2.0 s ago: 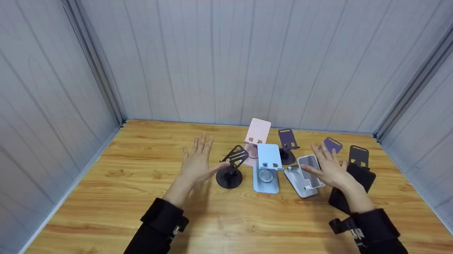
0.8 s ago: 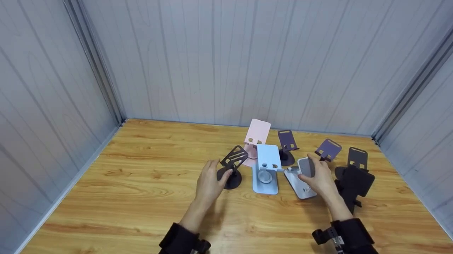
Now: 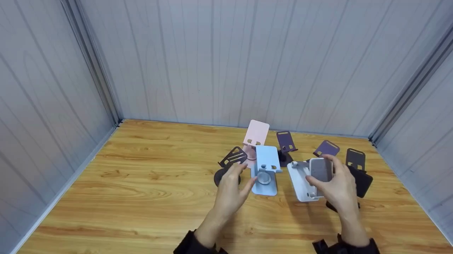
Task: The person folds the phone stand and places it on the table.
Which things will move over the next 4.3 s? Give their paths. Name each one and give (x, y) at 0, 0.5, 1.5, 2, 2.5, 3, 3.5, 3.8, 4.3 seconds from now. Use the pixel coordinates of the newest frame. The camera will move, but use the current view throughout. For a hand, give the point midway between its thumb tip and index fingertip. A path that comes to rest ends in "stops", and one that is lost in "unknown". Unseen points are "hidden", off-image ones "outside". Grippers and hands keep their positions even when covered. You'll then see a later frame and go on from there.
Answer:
white phone stand with gray pad: (309, 179) (288, 180) (278, 179) (276, 180) (277, 179) (277, 178) (276, 178) (275, 178) (271, 178)
left hand: (250, 170) (270, 186) (265, 188) (263, 188) (266, 190) (269, 190) (270, 191) (268, 190) (264, 188)
right hand: (314, 166) (295, 166) (293, 165) (285, 178) (286, 174) (285, 168) (287, 167) (288, 163) (289, 163)

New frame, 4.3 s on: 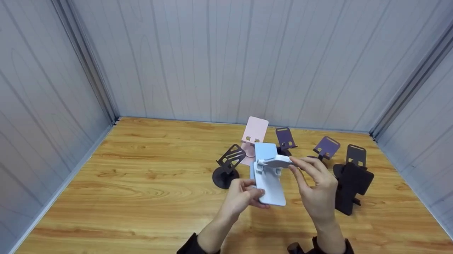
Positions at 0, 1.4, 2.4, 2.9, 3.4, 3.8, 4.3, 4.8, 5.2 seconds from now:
white phone stand with gray pad: (270, 177) (258, 169) (267, 174) (270, 170) (269, 171) (267, 171) (254, 167) (215, 145) (210, 141)
left hand: (263, 187) (251, 175) (257, 178) (259, 175) (261, 179) (259, 177) (240, 172) (203, 152) (199, 146)
right hand: (288, 162) (265, 186) (277, 165) (279, 164) (279, 164) (276, 164) (267, 163) (254, 159) (241, 159)

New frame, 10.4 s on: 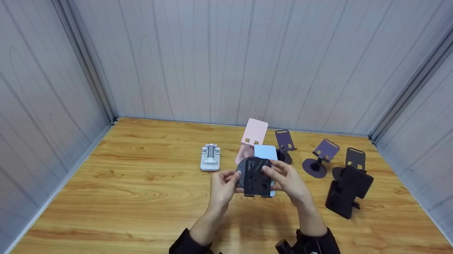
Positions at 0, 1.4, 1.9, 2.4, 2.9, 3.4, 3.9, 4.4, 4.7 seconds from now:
black phone stand with diagonal slots: (255, 176) (258, 177) (259, 176) (261, 174) (254, 175) (222, 162) (190, 150) (181, 157) (182, 158)
light blue phone stand: (266, 153) (266, 153) (266, 153) (266, 153) (266, 153) (266, 153) (266, 153) (270, 171) (273, 169)
left hand: (239, 171) (249, 174) (249, 172) (246, 175) (244, 178) (210, 163) (178, 152) (170, 157) (171, 158)
right hand: (263, 164) (264, 166) (265, 165) (267, 164) (261, 165) (281, 158) (277, 161) (272, 162) (271, 163)

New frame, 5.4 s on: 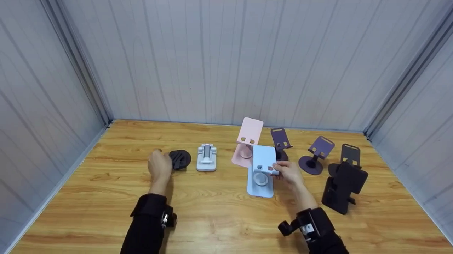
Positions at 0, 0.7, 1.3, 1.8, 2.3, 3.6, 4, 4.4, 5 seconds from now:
left hand: (164, 151) (230, 162) (242, 170) (239, 169) (237, 170) (243, 172) (243, 172) (248, 167) (252, 167)
right hand: (269, 164) (273, 160) (270, 160) (269, 162) (267, 165) (273, 153) (270, 156) stops

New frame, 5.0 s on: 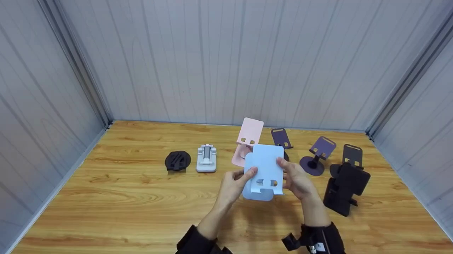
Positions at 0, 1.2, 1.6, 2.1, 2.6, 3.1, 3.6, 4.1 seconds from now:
light blue phone stand: (265, 172) (261, 173) (260, 173) (260, 174) (261, 175) (264, 171) (263, 171) (250, 174)
left hand: (252, 169) (249, 167) (248, 168) (248, 168) (249, 170) (246, 164) (251, 176) (236, 175)

